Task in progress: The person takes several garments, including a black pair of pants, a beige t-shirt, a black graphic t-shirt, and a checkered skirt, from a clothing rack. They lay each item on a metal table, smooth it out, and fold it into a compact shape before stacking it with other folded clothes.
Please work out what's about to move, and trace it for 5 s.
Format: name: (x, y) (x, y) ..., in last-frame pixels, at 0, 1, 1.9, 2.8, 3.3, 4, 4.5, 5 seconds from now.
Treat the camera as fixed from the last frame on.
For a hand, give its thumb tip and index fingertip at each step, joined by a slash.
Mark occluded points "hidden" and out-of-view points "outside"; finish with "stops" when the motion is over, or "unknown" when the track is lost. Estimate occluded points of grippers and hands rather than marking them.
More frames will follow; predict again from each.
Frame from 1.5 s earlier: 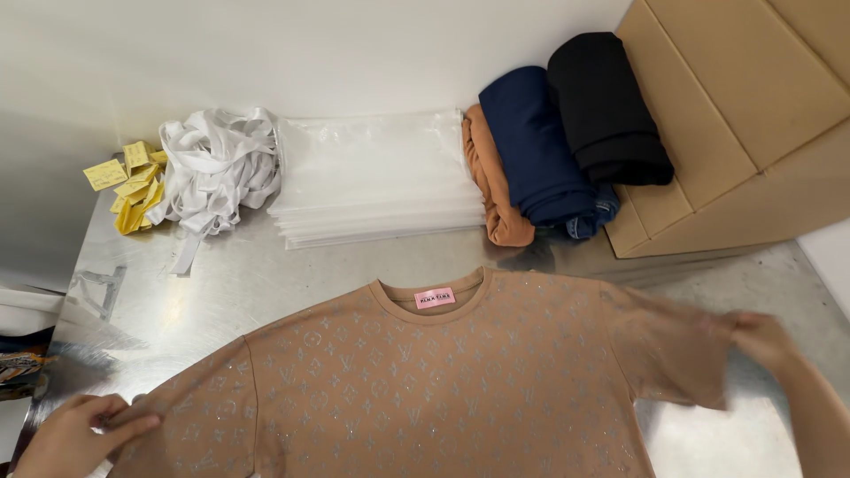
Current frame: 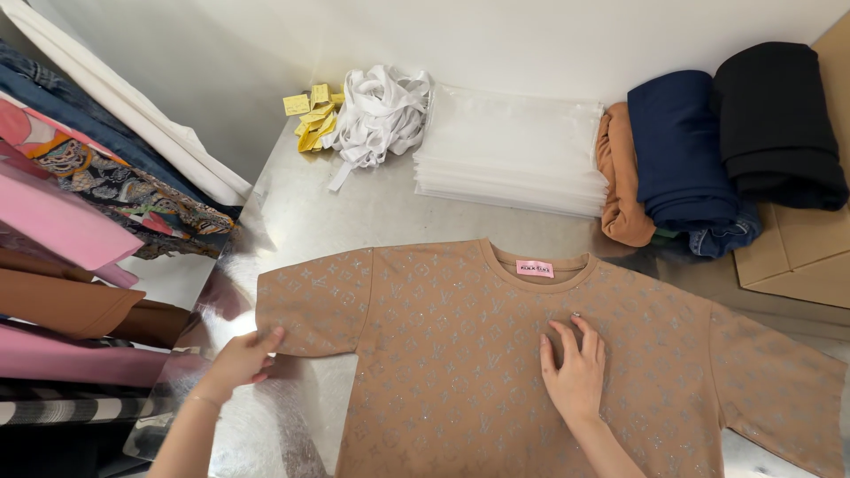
beige patterned t-shirt: (531, 378) (531, 378) (536, 369) (539, 369) (539, 359) (528, 392) (532, 397) (512, 378)
left hand: (280, 328)/(279, 336) (305, 295)/(307, 293) (416, 279)/(420, 261) (464, 378)/(456, 368) (426, 317)/(432, 281) (463, 364)/(451, 322) (458, 361)/(449, 321) (646, 395)/(650, 377)
right hand: (547, 340)/(554, 326) (548, 342)/(554, 328) (464, 319)/(490, 313) (486, 307)/(493, 321) (426, 304)/(437, 275) (468, 396)/(481, 361) (702, 471)/(759, 463) (783, 423)/(810, 453)

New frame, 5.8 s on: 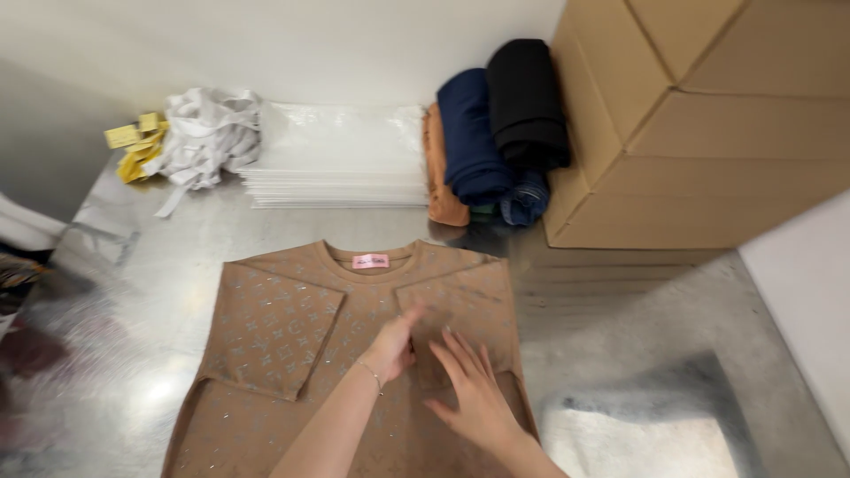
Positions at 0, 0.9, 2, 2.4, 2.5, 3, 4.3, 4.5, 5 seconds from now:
beige patterned t-shirt: (361, 378) (362, 359) (373, 391) (369, 392) (363, 395) (373, 385) (374, 364) (366, 373) (364, 395)
left hand: (419, 299)/(429, 313) (449, 330)/(432, 292) outside outside outside (212, 332)/(201, 327) (251, 300)/(250, 288) (225, 311)/(235, 305) (236, 340)/(237, 317)
right hand: (431, 400)/(433, 346) (455, 305)/(455, 278) outside outside outside (515, 313)/(533, 310) (484, 314)/(486, 300) (503, 322)/(497, 318) (483, 349)/(484, 331)

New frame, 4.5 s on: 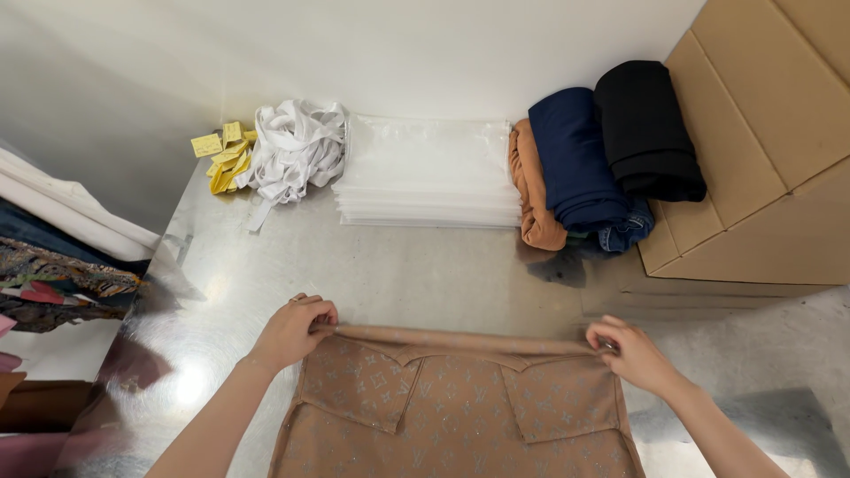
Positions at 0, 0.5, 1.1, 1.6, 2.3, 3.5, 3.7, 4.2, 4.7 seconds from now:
beige patterned t-shirt: (458, 402) (457, 427) (456, 474) outside outside outside outside (452, 467) outside
left hand: (320, 334)/(331, 329) (332, 364)/(333, 340) (331, 418)/(330, 387) outside/(321, 464) outside outside/(341, 475) outside/(334, 475) outside outside
right hand: (603, 356)/(600, 353) (585, 385)/(584, 365) (593, 432)/(593, 401) outside outside outside/(592, 446) (594, 465)/(580, 433) (611, 453)/(584, 436) outside

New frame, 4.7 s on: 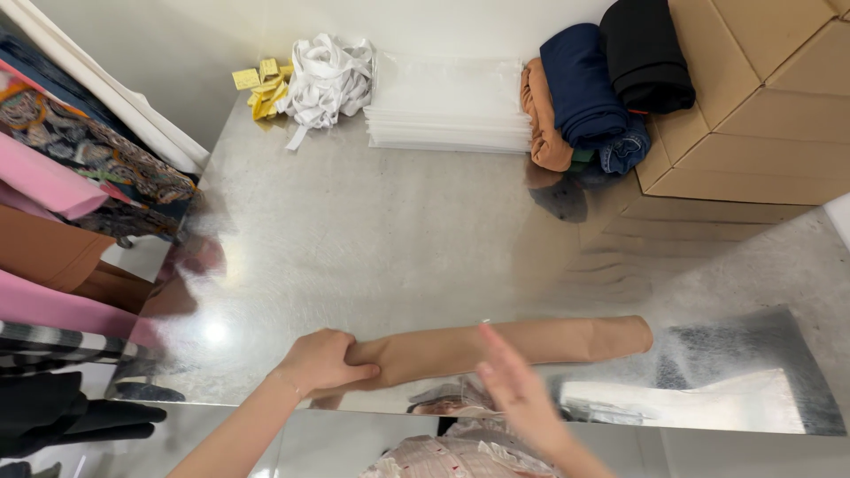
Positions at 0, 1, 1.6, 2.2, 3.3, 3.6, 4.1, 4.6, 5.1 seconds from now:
beige patterned t-shirt: (471, 348) (568, 339) (625, 185) outside hidden hidden hidden hidden hidden
black graphic t-shirt: (64, 416) (64, 416) (64, 416) (64, 416) (64, 416) (64, 416) outside outside outside
left hand: (377, 370)/(340, 370) (567, 347)/(535, 324) (633, 202)/(603, 207) (685, 1)/(645, 6) (120, 320)/(132, 298) outside outside outside outside
right hand: (483, 370)/(483, 328) (556, 361)/(573, 369) (601, 252)/(639, 222) (669, 81)/(686, 41) (222, 186)/(210, 186) outside outside unknown

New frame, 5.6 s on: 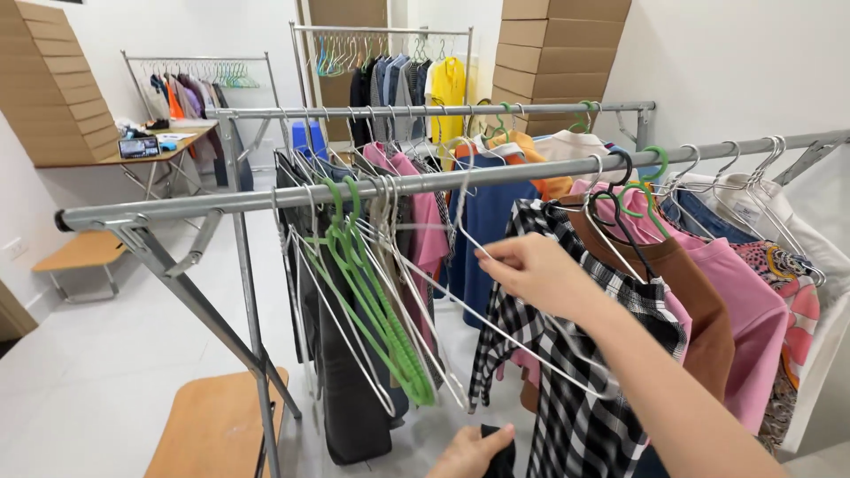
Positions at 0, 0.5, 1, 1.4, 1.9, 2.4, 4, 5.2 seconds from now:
black graphic t-shirt: (498, 454) (489, 475) outside outside outside outside outside outside
white wire hanger: (471, 266) (423, 284) (426, 292) (426, 292) (426, 292) hidden hidden hidden
left hand: (513, 422)/(499, 447) (487, 471)/(497, 437) outside outside outside outside outside outside
right hand: (484, 264)/(474, 274) (421, 267)/(443, 282) outside outside outside unknown

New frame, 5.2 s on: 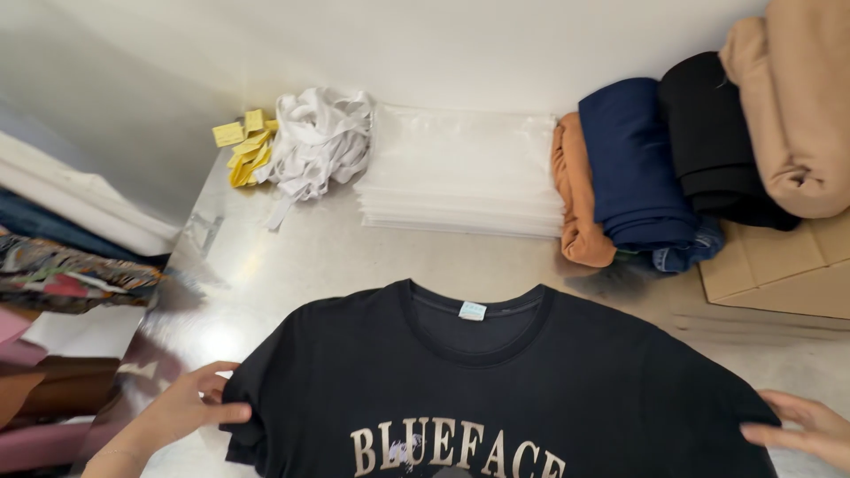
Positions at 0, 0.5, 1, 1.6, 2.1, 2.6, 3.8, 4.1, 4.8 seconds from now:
black graphic t-shirt: (465, 405) (456, 419) (450, 425) (482, 438) (484, 409) (502, 414) (487, 437) (475, 444) (468, 440)
left hand: (248, 409)/(248, 375) (193, 366)/(190, 378) (230, 384)/(222, 375) (368, 415)/(352, 404) (326, 325)/(335, 309) (334, 319)/(335, 290) (460, 354)/(460, 334) (544, 345)/(554, 363) (549, 355)/(548, 349)
right hand: (738, 424)/(746, 397) (675, 369)/(675, 351) (461, 390)/(457, 371) (458, 393)/(454, 377) (419, 367)/(440, 365) (442, 361)/(454, 368) (779, 447)/(781, 437) (582, 454)/(585, 431) outside

